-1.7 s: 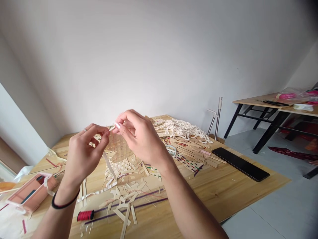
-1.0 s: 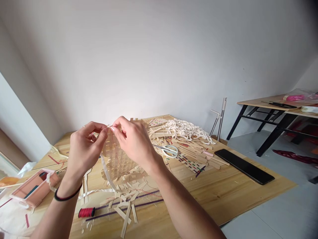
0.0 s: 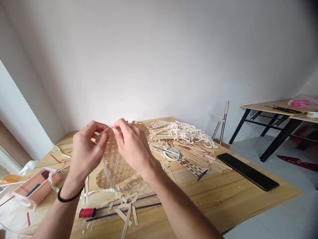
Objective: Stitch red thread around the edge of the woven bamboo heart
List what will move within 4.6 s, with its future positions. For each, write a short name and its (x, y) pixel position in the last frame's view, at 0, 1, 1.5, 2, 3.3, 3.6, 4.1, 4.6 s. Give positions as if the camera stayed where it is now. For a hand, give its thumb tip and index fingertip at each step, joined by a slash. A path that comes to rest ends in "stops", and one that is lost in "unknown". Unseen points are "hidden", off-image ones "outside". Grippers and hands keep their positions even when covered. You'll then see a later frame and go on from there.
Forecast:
woven bamboo heart: (119, 163) (115, 163) (112, 158) (113, 156) (112, 154) (111, 152) (120, 146) (121, 148)
white edging ribbon: (105, 166) (102, 169) (101, 173) (101, 174) (99, 172) (99, 173) (98, 174) (103, 175)
sewing needle with red thread: (111, 129) (110, 130) (110, 130) (109, 130) (107, 128) (107, 126) (129, 122) (119, 127)
left hand: (108, 130)/(110, 133) (104, 131)/(105, 135) (106, 131)/(107, 136) (105, 132)/(106, 137) (104, 131)/(106, 134) (104, 131)/(105, 133) (107, 133)/(109, 135) (112, 135)/(118, 139)
right hand: (114, 128)/(113, 132) (113, 129)/(110, 132) (112, 131)/(110, 139) (111, 132)/(107, 139) (108, 131)/(109, 136) (109, 133)/(110, 140) (129, 119)/(129, 128) (119, 126)/(119, 130)

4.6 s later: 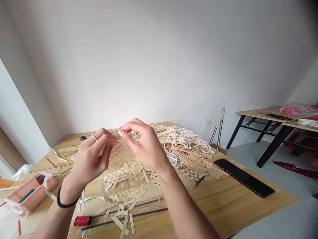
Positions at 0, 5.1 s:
sewing needle with red thread: (118, 132) (93, 155)
right hand: (119, 131)/(118, 135) (96, 154)/(99, 162)

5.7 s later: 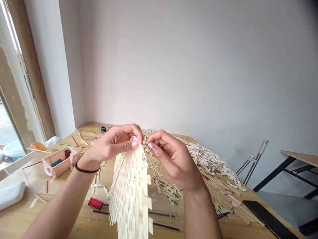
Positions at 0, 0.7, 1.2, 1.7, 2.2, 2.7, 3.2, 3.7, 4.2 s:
woven bamboo heart: (132, 194) (144, 190) (144, 192) (152, 187) (154, 188) (151, 186) (149, 181) (145, 170) (140, 169)
white edging ribbon: (117, 173) (120, 171) (119, 173) (120, 175) (121, 173) (121, 172) (123, 172) (121, 169) (126, 169)
sewing needle with red thread: (146, 145) (149, 140) (152, 139) hidden hidden hidden hidden (173, 127) (145, 129)
left hand: (142, 143)/(140, 147) (145, 140)/(145, 142) (149, 142)/(149, 148) (149, 140)/(145, 146) (147, 136)/(144, 143) (148, 137)/(144, 144) (148, 138)/(143, 144) (146, 131)/(139, 138) (148, 131)/(144, 135)
right hand: (148, 144)/(147, 148) (150, 139)/(151, 144) (153, 137)/(153, 143) (150, 134)/(149, 143) (144, 143)/(148, 143) (148, 138)/(150, 142) (149, 137)/(150, 143) (178, 126)/(171, 127) (147, 133)/(144, 131)

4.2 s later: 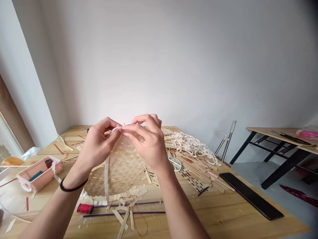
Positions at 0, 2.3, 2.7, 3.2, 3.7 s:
woven bamboo heart: (122, 166) (114, 148) (123, 158) (141, 152) (146, 154)
white edging ribbon: (106, 169) (89, 166) (102, 171) (119, 159) (119, 157)
sewing needle with red thread: (123, 126) hidden (131, 125) (146, 131) (153, 129)
left hand: (125, 128)/(124, 132) (100, 115)/(103, 119) (120, 125)/(123, 127) (129, 134)/(134, 130) (126, 136)/(135, 130)

